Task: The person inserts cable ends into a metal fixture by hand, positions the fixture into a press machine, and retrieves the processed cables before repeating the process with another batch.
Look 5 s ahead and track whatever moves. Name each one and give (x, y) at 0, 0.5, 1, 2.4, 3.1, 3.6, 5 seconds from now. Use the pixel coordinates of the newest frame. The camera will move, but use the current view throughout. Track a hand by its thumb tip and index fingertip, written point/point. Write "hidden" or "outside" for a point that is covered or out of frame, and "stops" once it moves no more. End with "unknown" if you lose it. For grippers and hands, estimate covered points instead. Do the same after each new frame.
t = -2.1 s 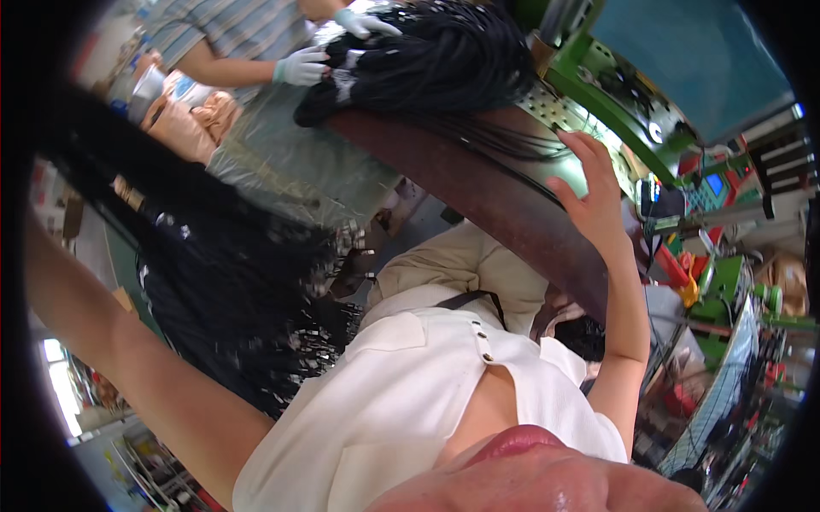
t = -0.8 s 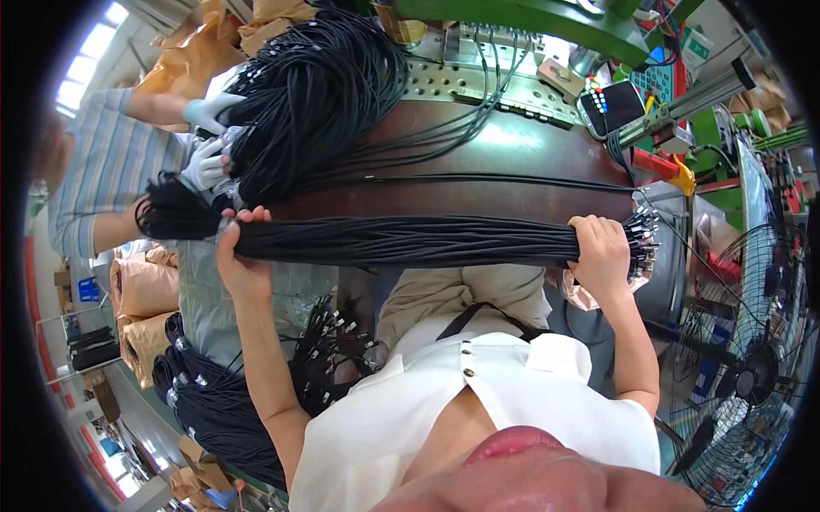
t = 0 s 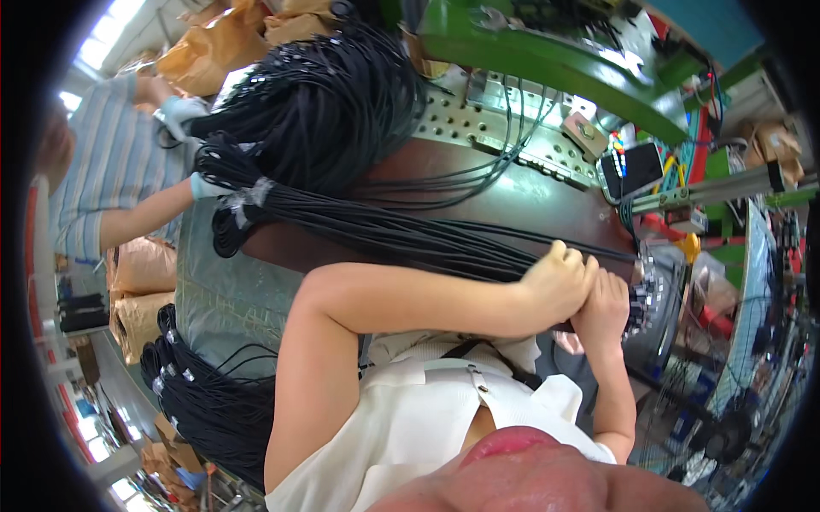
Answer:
long taped bundle of black cables: (410, 239) (407, 266) (382, 326) (366, 267) (402, 284) (405, 291) (471, 236)
left hand: (574, 298)/(581, 265) (581, 289)/(592, 245) (561, 265)/(568, 237) (556, 206)/(562, 191) (559, 239)/(578, 212) (571, 288)/(584, 257) (292, 216)/(315, 183)
right hand: (577, 291)/(587, 274) (621, 379)/(649, 387) (656, 307)/(755, 313) (590, 261)/(681, 219) (664, 340)/(740, 335) (588, 293)/(644, 244) (637, 289)/(633, 274)

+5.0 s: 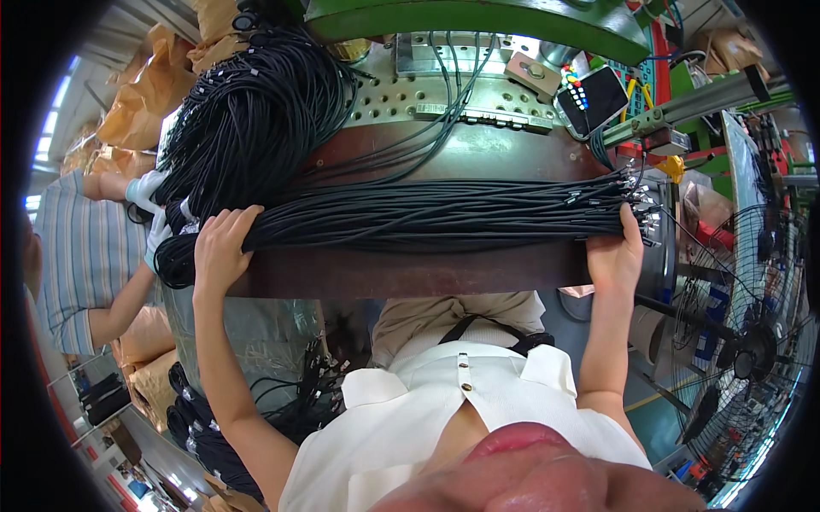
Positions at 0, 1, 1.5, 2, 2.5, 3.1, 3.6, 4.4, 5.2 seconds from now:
long taped bundle of black cables: (423, 214) (396, 236) stops
slotted metal fixture bar: (487, 119) (477, 130) (489, 151) stops
small bunch of black cables: (410, 181) (410, 181) (410, 181) (410, 181) (379, 188) (420, 183) (408, 187) (444, 162) (453, 329)
left hand: (248, 248)/(257, 208) (426, 231)/(401, 196) unknown
right hand: (627, 215)/(619, 200) (492, 139)/(486, 119) (517, 168)/(499, 152) (519, 168)/(510, 145) (436, 210)/(433, 183) (517, 180)/(497, 154) (461, 204)/(456, 175) (552, 183)/(550, 161) (514, 214)/(496, 191)

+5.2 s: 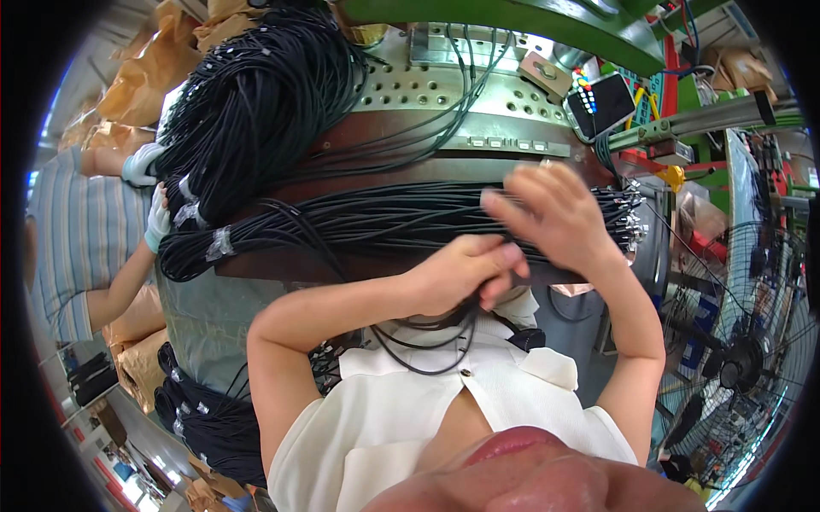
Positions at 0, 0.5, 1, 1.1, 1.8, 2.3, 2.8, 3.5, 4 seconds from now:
slotted metal fixture bar: (506, 146) (506, 146) (485, 175) (485, 179) (498, 179) (498, 179) (489, 182) stops
small bunch of black cables: (455, 320) (462, 253) (426, 256) (434, 246) (447, 249) (475, 252) (472, 261) (493, 262) (497, 264)
left hand: (517, 249)/(521, 276) (471, 220)/(499, 231) (421, 219)/(457, 221) (424, 216)/(468, 227) (446, 214)/(475, 220) (480, 247)/(495, 269) (472, 229)/(508, 262) (508, 242)/(522, 268) (511, 236)/(521, 273)
right hand: (522, 211)/(507, 187) (497, 194)/(492, 178) (481, 184)/(480, 172) (487, 189)/(483, 178) (472, 205)/(472, 203) (517, 178)/(505, 164) (489, 185)/(495, 176) (521, 184)/(519, 177) (525, 186)/(528, 178)

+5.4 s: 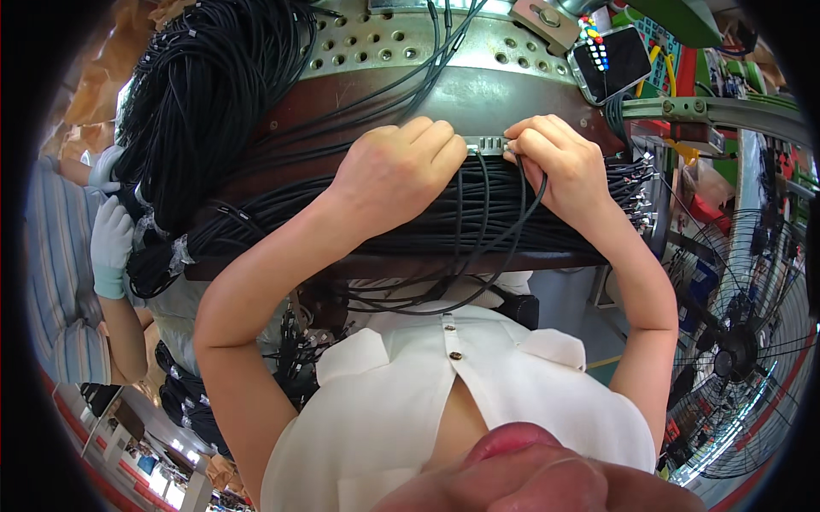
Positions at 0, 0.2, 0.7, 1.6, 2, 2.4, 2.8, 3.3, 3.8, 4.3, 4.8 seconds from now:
slotted metal fixture bar: (484, 146) (485, 145) (483, 147) (473, 143) (476, 4) hidden hidden hidden hidden hidden hidden
small bunch of black cables: (391, 100) (391, 100) (450, 75) hidden hidden hidden hidden hidden hidden hidden hidden
small bunch of black cables: (477, 243) (479, 233) (491, 229) (473, 233) (457, 142) (435, 101) (442, 105) (452, 112) (452, 113) (443, 104) (443, 104)
left hand: (440, 163)/(445, 149) (439, 156)/(442, 134) (459, 7)/(491, 31) (298, 105)/(317, 112) (474, 26)/(500, 58) outside outside outside outside (338, 322)/(348, 299) (338, 251)/(327, 232)
right hand: (518, 153)/(523, 146) (535, 152)/(520, 130) outside (493, 151)/(493, 132) outside outside outside outside outside (685, 250)/(691, 232) (567, 250)/(576, 231)

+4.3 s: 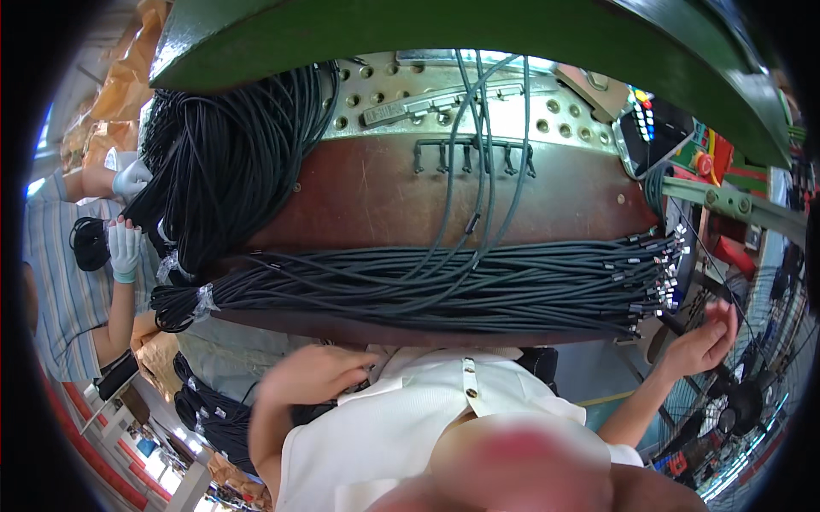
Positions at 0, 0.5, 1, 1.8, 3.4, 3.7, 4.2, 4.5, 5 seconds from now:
slotted metal fixture bar: (442, 100) (442, 100) (442, 100) (442, 100) (442, 100) (442, 100) (514, 195) (504, 230) (502, 220)
small bunch of black cables: (484, 179) (484, 179) (484, 179) (464, 159) hidden hidden hidden hidden hidden
small bunch of black cables: hidden hidden hidden hidden (513, 314) (539, 346) (473, 318) (493, 302) (446, 303)
black comb-shaped plastic runner: (474, 148) (474, 148) (474, 148) (523, 137) hidden hidden hidden hidden hidden
left hand: (360, 372)/(372, 348) (365, 292)/(356, 272) (371, 282)/(361, 265) (474, 234)/(476, 211) (497, 336)/(488, 313) (564, 351)/(557, 363) (492, 281)/(515, 299) (500, 294)/(521, 305) (443, 278)/(471, 292)
right hand: (706, 322)/(714, 305) (592, 300)/(603, 282) (600, 287)/(608, 273) (561, 155)/(574, 143) (656, 243)/(653, 231) (562, 290)/(557, 278) (538, 199)/(538, 171) (530, 249)/(522, 241) (513, 247)/(501, 239)

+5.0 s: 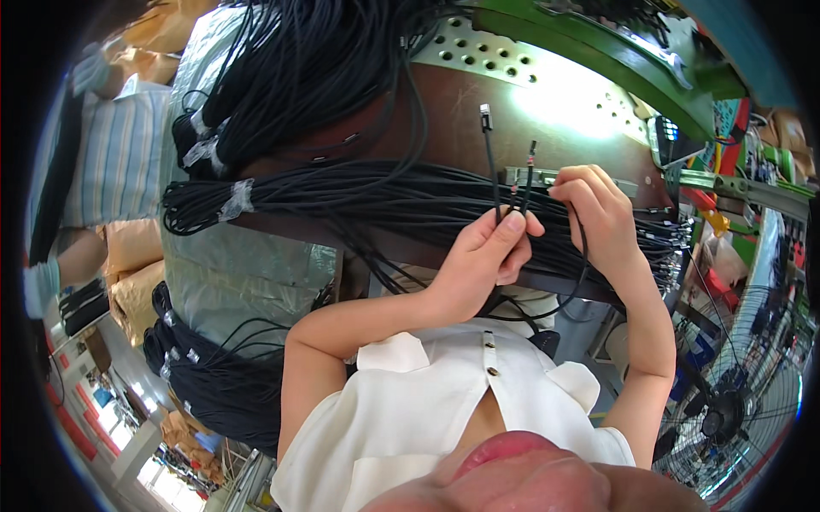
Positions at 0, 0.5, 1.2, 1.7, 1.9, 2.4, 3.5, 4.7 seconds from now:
slotted metal fixture bar: (564, 180) (563, 183) (571, 186) (562, 183) (562, 179) (590, 187) (590, 187) (559, 175)
small bunch of black cables: (506, 243) (549, 259) (549, 259) (552, 269) (566, 254) (588, 263) (581, 261) (559, 258)
left hand: (517, 213)/(536, 232) (555, 244)/(568, 269) (562, 220)/(573, 253) (551, 271)/(569, 255) (562, 275)/(536, 291) (564, 264)/(544, 288) (583, 307)/(547, 313) (540, 42)/(524, 9)
right hand: (567, 207)/(564, 193) (587, 192)/(582, 176) (591, 201)/(589, 186) (601, 197)/(606, 190) (607, 193)/(609, 184) (662, 229)/(640, 218) (648, 212)/(654, 186) (614, 189)/(616, 178)

